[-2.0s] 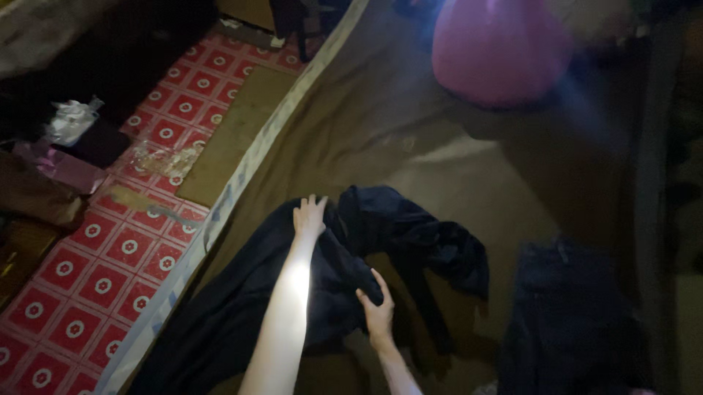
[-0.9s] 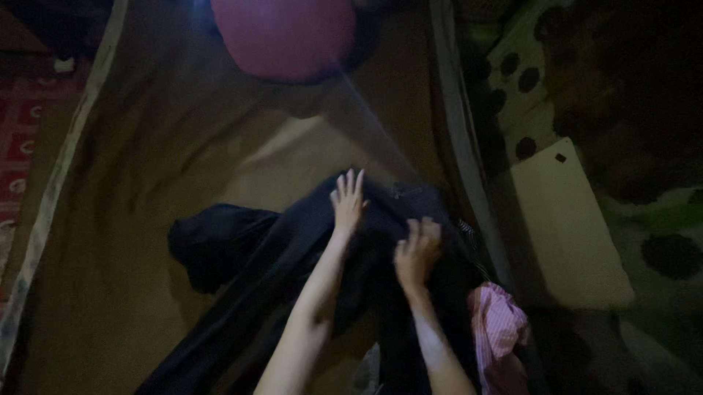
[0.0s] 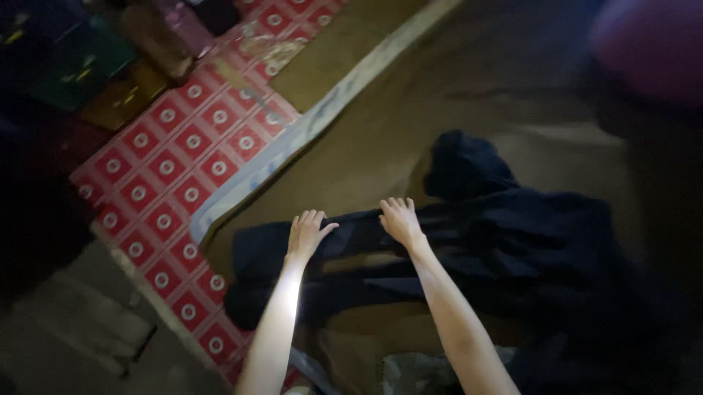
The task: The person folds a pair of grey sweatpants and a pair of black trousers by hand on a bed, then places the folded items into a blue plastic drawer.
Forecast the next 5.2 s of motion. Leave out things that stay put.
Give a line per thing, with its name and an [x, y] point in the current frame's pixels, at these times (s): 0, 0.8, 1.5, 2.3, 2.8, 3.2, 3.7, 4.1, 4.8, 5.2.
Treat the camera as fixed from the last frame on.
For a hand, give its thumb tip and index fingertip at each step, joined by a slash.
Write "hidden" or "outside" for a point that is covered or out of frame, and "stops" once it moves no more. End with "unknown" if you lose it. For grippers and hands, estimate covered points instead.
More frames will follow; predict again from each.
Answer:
black trousers: [461, 252] [456, 254] [453, 247] [451, 245] [456, 244] [446, 249] [438, 245] [440, 230] [450, 215] [451, 222]
left hand: [336, 226]/[321, 220] [264, 198]/[259, 193] [269, 245]/[268, 244] [282, 268]/[271, 256] [278, 272]/[275, 283] [290, 229]/[280, 212] [359, 182]/[356, 181] [375, 184]/[379, 176] [435, 215]/[434, 212] [441, 228]/[434, 225]
right hand: [381, 217]/[383, 204] [381, 184]/[380, 177] [330, 243]/[330, 238] [289, 212]/[273, 212] [278, 185]/[276, 178] [345, 198]/[341, 181] [438, 200]/[441, 194] [444, 196]/[452, 188] [495, 289]/[491, 290] [476, 286]/[467, 283]

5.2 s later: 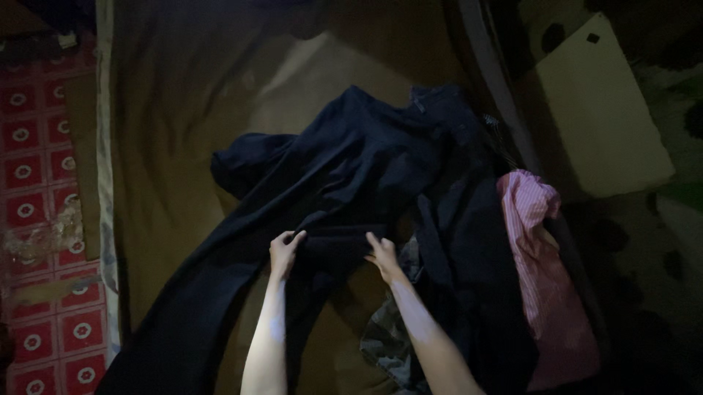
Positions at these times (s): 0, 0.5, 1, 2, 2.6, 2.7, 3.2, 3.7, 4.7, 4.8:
black trousers: [308, 219] [319, 216] [329, 217] [318, 236] [306, 184] [303, 177] [298, 173] [293, 183] [272, 229] [266, 237]
left hand: [303, 233]/[300, 235] [299, 302]/[290, 295] [261, 335]/[258, 328] outside [354, 232]/[350, 212] [376, 199]/[374, 178] [368, 171]/[364, 148] [303, 118]/[301, 115] [258, 260]/[257, 252] [270, 276]/[264, 267]
right hand: [368, 235]/[366, 238] [310, 315]/[310, 313] [298, 350]/[307, 353] [325, 344]/[328, 352] [396, 159]/[408, 154] [399, 148]/[416, 145] [402, 124]/[409, 117] [354, 78]/[355, 86] [261, 240]/[258, 238] [266, 231]/[262, 229]

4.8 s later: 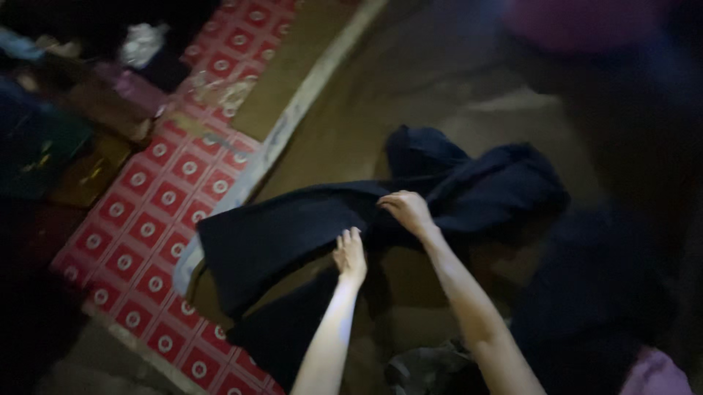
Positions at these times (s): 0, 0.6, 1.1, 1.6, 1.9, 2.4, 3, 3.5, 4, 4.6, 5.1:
black trousers: [379, 211] [378, 231] [376, 242] [383, 247] [382, 234] [366, 208] [366, 196] [401, 182] [419, 154] [419, 160] [355, 201]
left hand: [355, 240]/[356, 230] [347, 327]/[334, 306] [268, 315]/[258, 308] [232, 255]/[229, 250] [237, 249]/[217, 251] [213, 273]/[200, 271] [397, 173]/[399, 163] [421, 137]/[413, 137] [467, 107]/[484, 86] [490, 144]/[491, 137] [393, 189]/[367, 178]
right hand: [383, 206]/[381, 202] [381, 206]/[378, 193] [344, 261]/[338, 257] [353, 233]/[357, 219] [362, 195]/[364, 182] [439, 179]/[443, 175] [513, 164]/[526, 159] [539, 163]/[551, 171] [550, 166]/[566, 172] [541, 153]/[557, 152] [438, 175]/[442, 156]

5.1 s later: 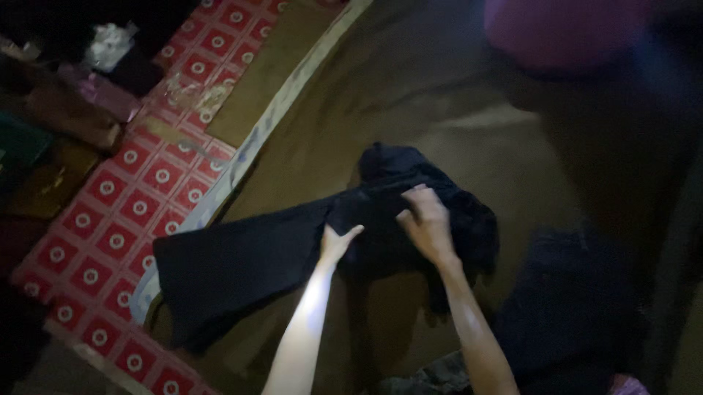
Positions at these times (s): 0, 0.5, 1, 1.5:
black trousers: [319, 241] [320, 244] [287, 258] [261, 278]
left hand: [360, 226]/[333, 213] [343, 222]/[322, 223] [315, 243]/[334, 238] [274, 289]/[253, 280]
right hand: [402, 217]/[407, 197] [421, 199]/[434, 203] [347, 233]/[352, 208] [303, 256]/[302, 228]

